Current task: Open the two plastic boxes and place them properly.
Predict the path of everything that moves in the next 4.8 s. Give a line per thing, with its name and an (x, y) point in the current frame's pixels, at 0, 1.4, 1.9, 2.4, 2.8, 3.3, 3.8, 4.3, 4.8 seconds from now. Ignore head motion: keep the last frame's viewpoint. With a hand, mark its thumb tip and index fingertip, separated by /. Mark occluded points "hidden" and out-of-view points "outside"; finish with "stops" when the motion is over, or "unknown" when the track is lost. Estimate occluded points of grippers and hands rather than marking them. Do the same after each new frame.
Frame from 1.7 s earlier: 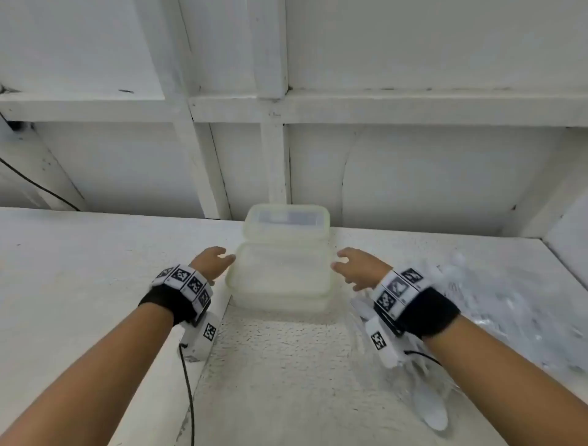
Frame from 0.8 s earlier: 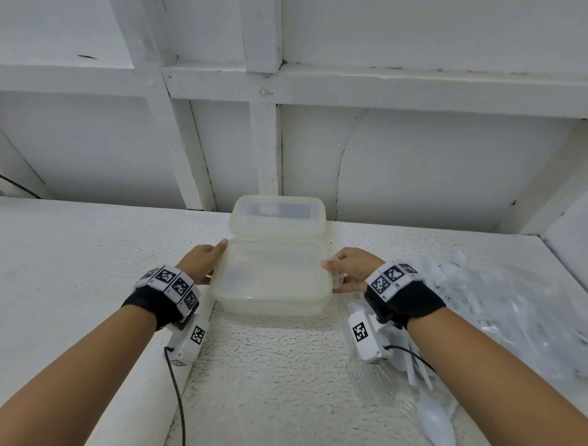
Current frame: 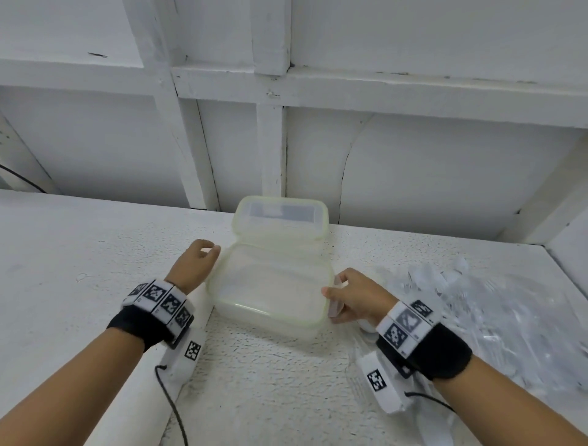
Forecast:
large clear plastic box: (271, 296) (267, 317) (265, 328) (257, 313) (249, 287) (258, 300) (260, 301) (263, 309) (263, 307)
large green-rimmed lid: (271, 283) (266, 302) (264, 259) (310, 260) (271, 308) (266, 317) (263, 317) (264, 326) (267, 326)
left hand: (219, 245)/(213, 246) (229, 290)/(232, 300) (236, 215)/(255, 239) (207, 272)/(209, 277) (191, 260)/(194, 266) (205, 268)/(204, 274) (222, 238)/(224, 251) (205, 283)/(207, 300) (205, 223)/(210, 233)
right hand: (322, 288)/(329, 288) (294, 259)/(301, 271) (265, 283)/(267, 248) (329, 239)/(322, 228) (298, 261)/(287, 277) (317, 267)/(310, 280) (311, 296)/(313, 303) (319, 283)/(315, 288) (338, 222)/(338, 225)

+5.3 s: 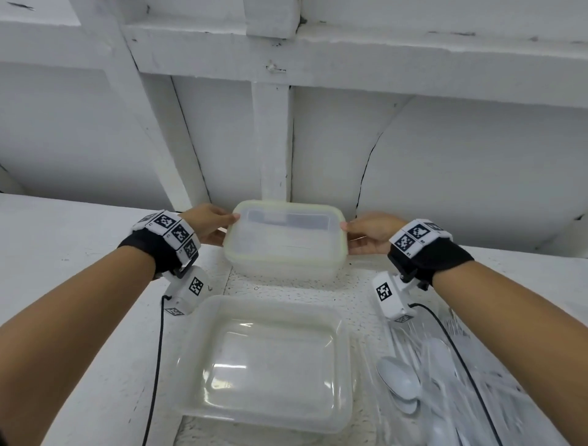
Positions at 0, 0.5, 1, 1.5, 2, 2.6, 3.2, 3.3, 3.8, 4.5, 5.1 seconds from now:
small clear plastic box: (286, 246) (285, 245) (287, 246) (280, 249) (263, 253) (261, 252) (263, 251) (263, 250) (263, 255) (257, 257) (266, 248)
small green-rimmed lid: (286, 233) (285, 233) (287, 233) (280, 236) (262, 240) (260, 239) (261, 238) (261, 238) (263, 247) (254, 237) (301, 202)
left hand: (239, 215)/(240, 225) (239, 215)/(237, 222) (247, 199)/(245, 216) (222, 192)/(229, 215) (226, 252)/(232, 268) (222, 250)/(225, 263) (215, 231)/(214, 257) (206, 223)/(205, 249) (207, 243)/(203, 255) (205, 220)/(193, 224) (214, 231)/(209, 241)
right hand: (338, 230)/(338, 234) (337, 224)/(348, 227) (337, 223)/(344, 226) (337, 228)/(338, 232) (315, 242)/(318, 253) (311, 243)/(316, 256) (307, 227)/(316, 237) (300, 212)/(312, 227) (279, 212)/(295, 226) (259, 230)/(263, 210) (336, 180)/(327, 176)

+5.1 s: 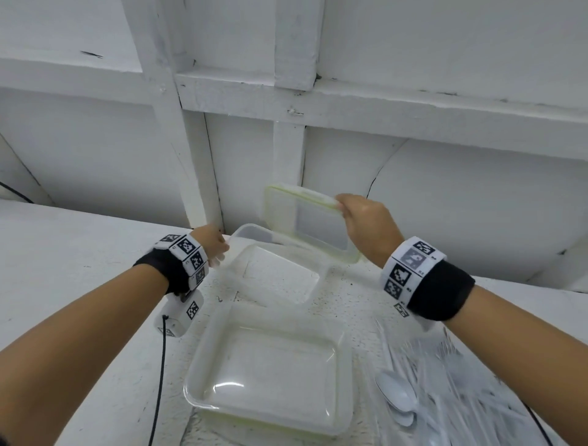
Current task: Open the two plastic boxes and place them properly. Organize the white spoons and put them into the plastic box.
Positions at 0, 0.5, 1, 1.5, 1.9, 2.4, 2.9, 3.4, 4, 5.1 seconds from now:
large clear plastic box: (271, 367) (271, 367) (271, 367) (271, 367) (271, 367) (271, 367) (271, 375) (273, 367) (289, 404) (289, 404)
large green-rimmed lid: (274, 384) (274, 384) (274, 384) (274, 384) (274, 384) (274, 384) (270, 391) (272, 380) (286, 401) (286, 401)
small clear plastic box: (274, 265) (269, 246) (293, 262) (297, 268) (288, 262) stops
small green-rimmed lid: (311, 222) (310, 272) (295, 281) (297, 282) (287, 277) stops
left hand: (228, 246)/(223, 255) (221, 224)/(219, 230) (246, 238)/(243, 245) (255, 243)/(251, 250) (245, 251)/(240, 259) (228, 241)/(225, 259) (221, 317)/(218, 338) (223, 313)/(218, 335) (231, 299)/(232, 293) (404, 438)/(387, 422)
right hand: (342, 204)/(334, 201) (344, 231)/(337, 236) (349, 234)/(339, 251) (343, 258)/(349, 262) (340, 263)/(332, 264) (352, 262)/(351, 265) (341, 334)/(346, 338) (339, 331)/(339, 337) (416, 339)/(402, 335) (449, 409)/(430, 395)

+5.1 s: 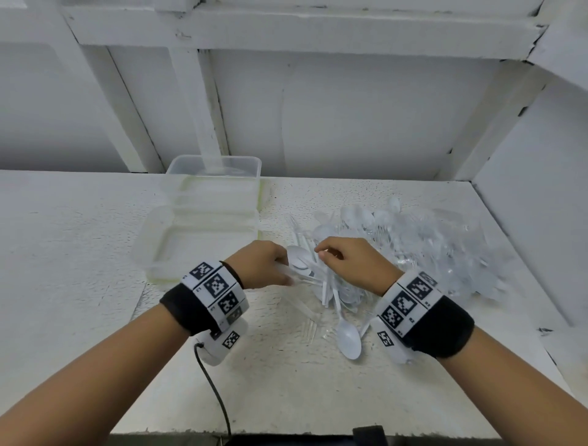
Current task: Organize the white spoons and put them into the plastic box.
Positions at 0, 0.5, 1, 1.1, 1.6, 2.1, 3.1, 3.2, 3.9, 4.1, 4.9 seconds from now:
stack of white spoons: (292, 271) (296, 252) (267, 227) (256, 234) (256, 247) (278, 274) (204, 225) (204, 225) (229, 235) (219, 240) (307, 279)
bunch of white spoons: hidden hidden hidden hidden hidden hidden hidden hidden (293, 253) (284, 270) (326, 216)
left hand: (293, 277)/(283, 271) (288, 242)/(286, 241) (267, 218)/(259, 222) (261, 213)/(252, 218) (257, 231)/(260, 240) (276, 281)/(264, 288) (219, 211)/(221, 212) (220, 210)/(226, 210) (235, 207)/(235, 211) (238, 217)/(231, 224) (319, 284)/(300, 292)
right hand: (320, 250)/(313, 249) (318, 262)/(316, 252) (307, 240)/(310, 242) (305, 233)/(303, 238) (300, 233)/(297, 239) (334, 167)/(327, 165) (302, 243)/(307, 246) (298, 237)/(305, 242) (296, 268)/(307, 262) (298, 273)/(307, 268) (320, 212)/(329, 219)

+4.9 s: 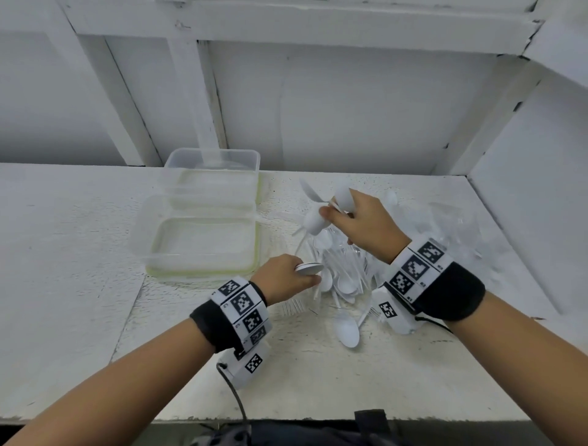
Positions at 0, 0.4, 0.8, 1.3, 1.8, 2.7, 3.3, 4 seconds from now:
stack of white spoons: (307, 269) (289, 230) (277, 224) (258, 228) (251, 233) (255, 240) (248, 241) (261, 225)
bunch of white spoons: (326, 207) (337, 186) (350, 169) (315, 181) (314, 185) (281, 206) (296, 206) hidden
left hand: (319, 275)/(300, 283) (301, 233)/(294, 220) (287, 219)/(290, 223) (274, 225)/(281, 234) (272, 203)/(277, 217) (237, 193)/(264, 206) (252, 201)/(253, 211) (241, 188)/(261, 201)
right hand: (320, 203)/(329, 210) (329, 182)/(331, 192) (338, 163)/(341, 181) (299, 172)/(302, 194) (303, 180)/(314, 196) (274, 216)/(276, 197) (285, 209)/(295, 202) (254, 227)/(258, 205)

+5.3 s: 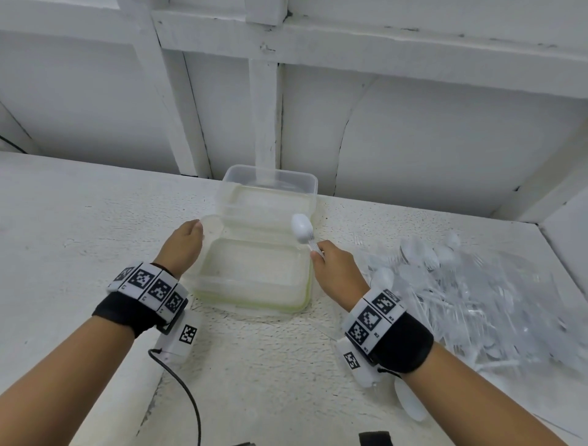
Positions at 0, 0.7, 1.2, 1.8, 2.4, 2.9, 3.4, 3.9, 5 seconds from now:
stack of white spoons: (308, 236) (308, 222) (239, 277) (234, 279) (235, 281) stops
white plastic spoon: hidden hidden hidden hidden hidden (381, 290) (376, 309) (352, 289) (371, 287)
white plastic spoon: hidden hidden hidden hidden hidden hidden hidden (369, 311) (418, 310)
left hand: (198, 222)/(200, 220) (200, 224)/(203, 225) (200, 229)/(204, 234) (199, 228)/(203, 233) (297, 254)/(300, 250) (377, 316)/(364, 303) (351, 313)/(348, 314) (333, 309)/(340, 311) (360, 305)/(352, 317)
right hand: (312, 249)/(313, 253) (315, 235)/(315, 232) (251, 276)/(251, 266) (254, 283)/(250, 274) (331, 271)/(325, 258) (438, 357)/(429, 344) (399, 348)/(384, 333) (392, 343)/(387, 339) (409, 327)/(398, 289)

